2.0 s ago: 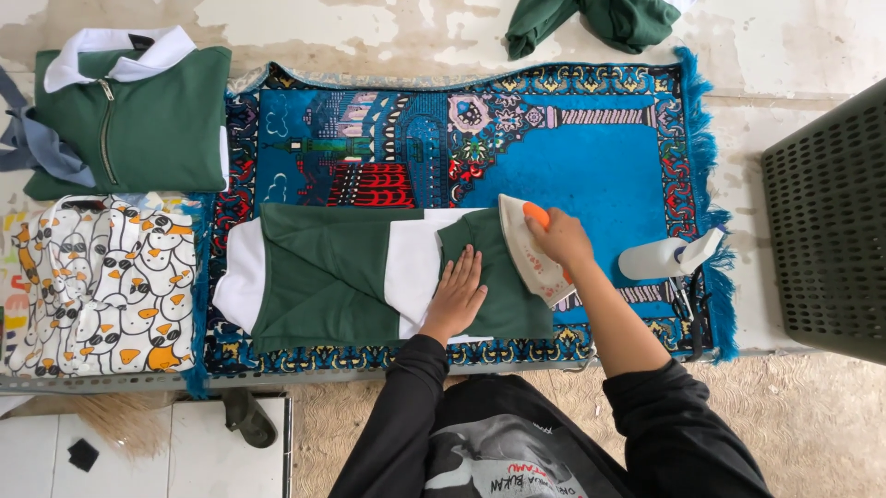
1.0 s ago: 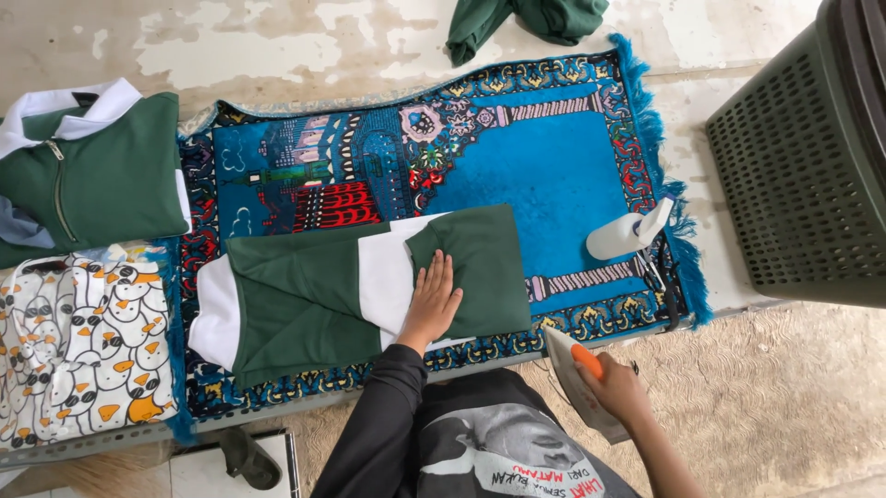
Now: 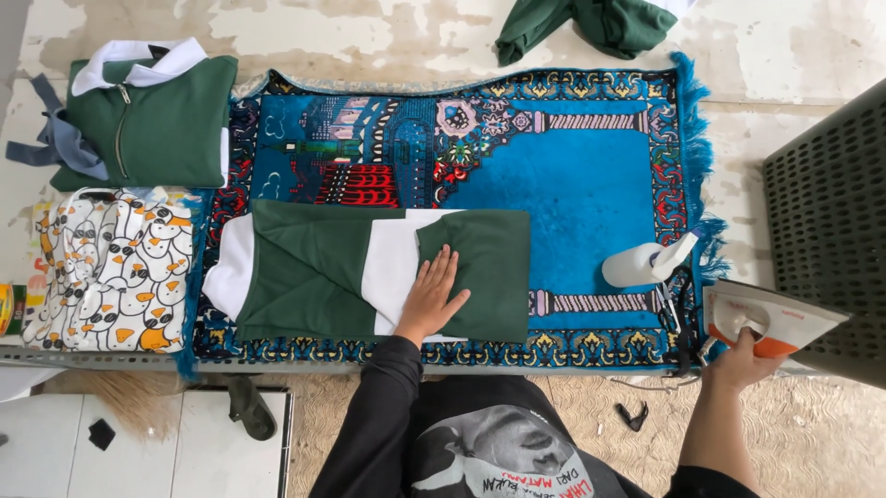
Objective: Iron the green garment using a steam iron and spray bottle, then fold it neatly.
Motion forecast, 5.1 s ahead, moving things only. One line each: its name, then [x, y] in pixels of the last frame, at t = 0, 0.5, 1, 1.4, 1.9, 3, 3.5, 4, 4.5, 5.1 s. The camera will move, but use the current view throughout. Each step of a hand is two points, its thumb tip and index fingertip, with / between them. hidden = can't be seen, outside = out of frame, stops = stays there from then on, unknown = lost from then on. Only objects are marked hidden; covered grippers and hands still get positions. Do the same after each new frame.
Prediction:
green and white collared garment: [371, 273] [371, 273] [375, 272] [378, 280] [450, 299] [401, 286] [406, 285] [401, 268] [406, 274] [408, 284]
left hand: [468, 292]/[457, 252] [462, 288]/[447, 253] [452, 294]/[442, 262] [453, 295]/[445, 263] [517, 290]/[518, 274] [387, 289]/[369, 272] [417, 305]/[396, 268] [416, 283]/[392, 245] [410, 260]/[394, 226] [399, 326]/[380, 289]
right hand: [746, 328]/[790, 331] [652, 359]/[654, 359] [516, 275]/[537, 279] [512, 275]/[517, 270] [561, 298]/[570, 289] [447, 289]/[476, 259] [489, 230]/[489, 229] [489, 244]/[499, 222] [468, 288]/[480, 255] [502, 335]/[508, 315]

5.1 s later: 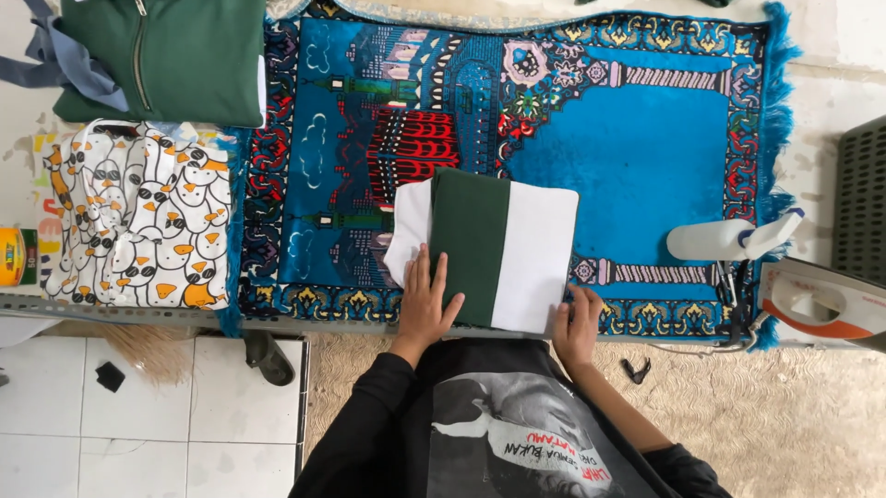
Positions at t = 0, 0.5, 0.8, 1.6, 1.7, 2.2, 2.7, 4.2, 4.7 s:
left hand: [464, 293]/[446, 254] [463, 322]/[482, 289] [460, 322]/[483, 290] [456, 323]/[481, 289] [455, 323]/[481, 289] [455, 323]/[481, 290] [453, 322]/[480, 291] [471, 317]/[471, 274] [458, 258]/[436, 231]
right hand: [563, 304]/[569, 283] [530, 327]/[533, 318] [530, 320]/[534, 319] [553, 289]/[552, 291] [548, 292]/[550, 291] [520, 313]/[521, 314] [501, 322]/[501, 321] [548, 297]/[564, 265] [551, 244]/[574, 236]

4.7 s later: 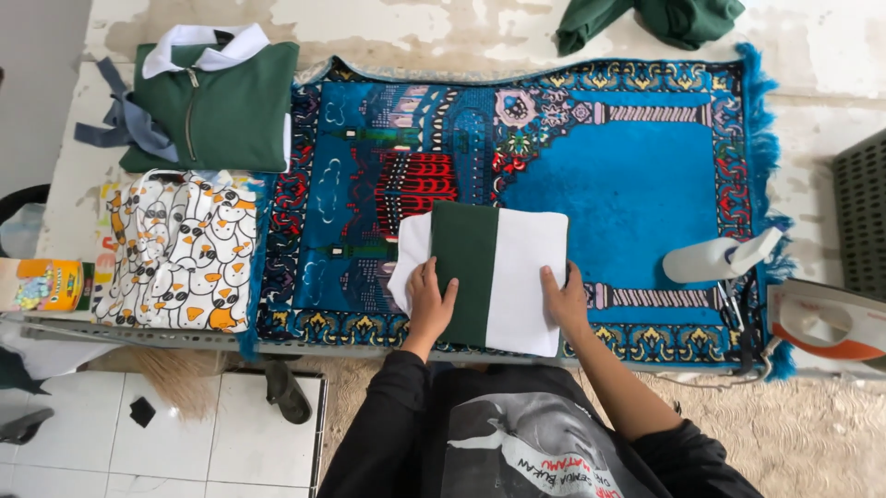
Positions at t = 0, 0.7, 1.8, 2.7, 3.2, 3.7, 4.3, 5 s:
white and orange steam iron: [828, 321] [828, 321] [828, 321] [828, 321] [828, 321] [828, 321] [828, 321] [849, 317]
white spray bottle: [716, 259] [716, 259] [566, 374] [535, 446] [582, 388] [566, 389] [714, 249] [717, 246]
green and white collared garment: [485, 277] [499, 267] [508, 271] [509, 267] [505, 262] [497, 267] stops
left hand: [454, 281]/[434, 258] [491, 322]/[478, 284] [458, 209]/[456, 205] [421, 260]/[413, 236] [479, 334]/[475, 284] [447, 326]/[423, 290] [550, 333]/[551, 285] [525, 304]/[508, 267]
right hand: [542, 267]/[569, 260] [675, 269]/[755, 275] [543, 370]/[552, 350] [513, 438]/[530, 421] [558, 378]/[569, 371] [552, 392]/[556, 373] [699, 235]/[746, 224] [829, 335]/[849, 343]

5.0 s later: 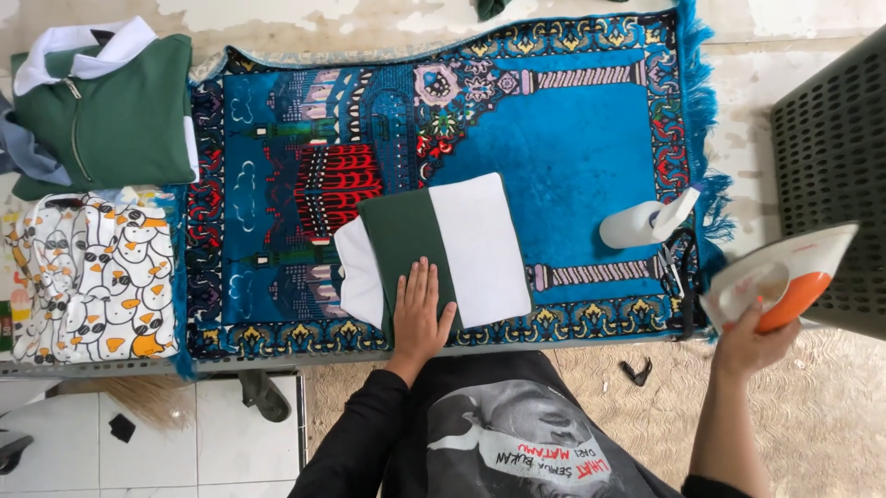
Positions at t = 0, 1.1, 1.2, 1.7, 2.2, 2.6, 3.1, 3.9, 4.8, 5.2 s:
white and orange steam iron: [779, 281] [468, 231] [466, 212] [523, 200] [483, 270] [502, 321] [520, 228] [555, 323] [494, 287] [412, 234]
left hand: [455, 302]/[435, 265] [439, 304]/[422, 267] [439, 303]/[421, 266] [438, 305]/[422, 267] [436, 306]/[421, 268] [437, 306]/[421, 268] [437, 306]/[420, 268] [437, 305]/[421, 266] [402, 325]/[391, 312] [408, 327]/[405, 326]
right hand: [762, 300]/[781, 306] [461, 230]/[477, 201] [458, 203]/[473, 178] [522, 183]/[532, 169] [484, 273]/[499, 250] [508, 353]/[524, 328] [523, 223]/[538, 203] [563, 320]/[575, 305] [492, 290]/[502, 265] [408, 234]/[420, 211]

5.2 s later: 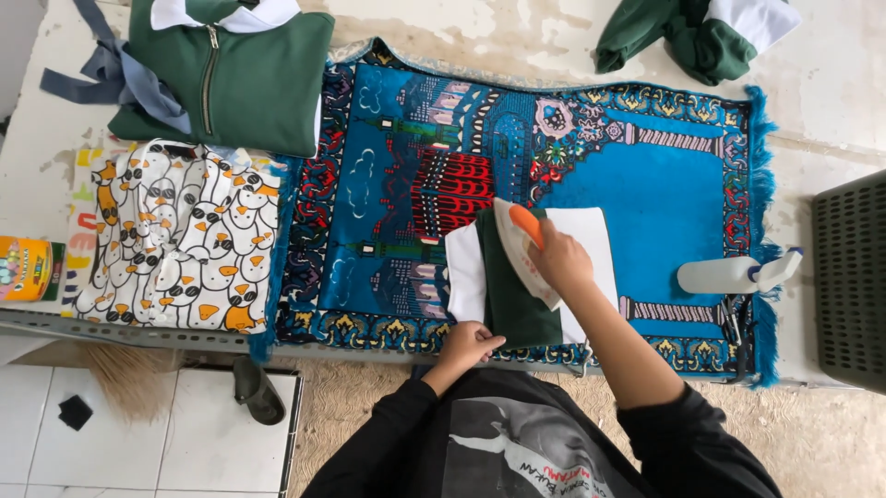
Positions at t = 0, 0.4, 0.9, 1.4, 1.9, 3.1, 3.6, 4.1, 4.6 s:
white and orange steam iron: [525, 250] [510, 286] [540, 221] [527, 299] [526, 276] [574, 309] [531, 231] [545, 336] [633, 328]
left hand: [502, 339]/[490, 338] [489, 343]/[490, 336] [478, 333]/[482, 333] [469, 312]/[484, 335] [464, 308]/[480, 331] [460, 309]/[478, 334] [456, 304]/[478, 331] [455, 299]/[481, 332] [500, 333]/[476, 336]
right hand: [527, 249]/[539, 230] [526, 302]/[536, 274] [549, 210]/[566, 203] [537, 326]/[546, 304] [529, 301]/[542, 276] [572, 334]/[587, 319] [527, 224]/[541, 213] [541, 369]/[550, 345] [631, 339]/[642, 329]

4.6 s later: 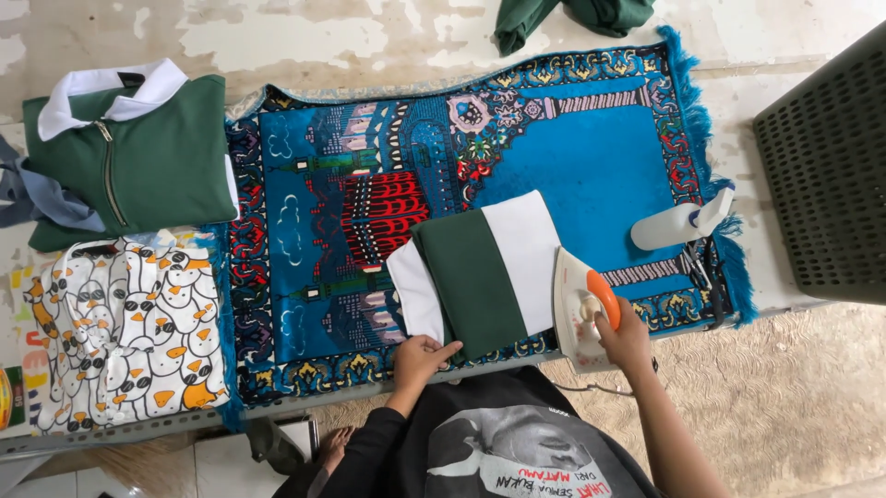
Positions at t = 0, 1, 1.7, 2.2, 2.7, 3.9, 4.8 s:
white and orange steam iron: [584, 308] [516, 272] [633, 359] [801, 275] [787, 273] [795, 276] [795, 276]
green and white collared garment: [478, 275] [481, 281] [485, 276] [484, 276] [485, 279] [529, 296] [500, 295]
left hand: [460, 343]/[441, 351] [458, 351]/[439, 354] [467, 340]/[457, 346] [469, 357]/[463, 331] [467, 337]/[451, 320] [584, 349]/[585, 286] [456, 298]/[446, 294]
right hand: [594, 316]/[604, 302] [525, 281]/[515, 254] [652, 372]/[647, 359] [795, 290]/[804, 297] [771, 284]/[794, 288] [569, 294]/[571, 249] [551, 291]/[560, 301]

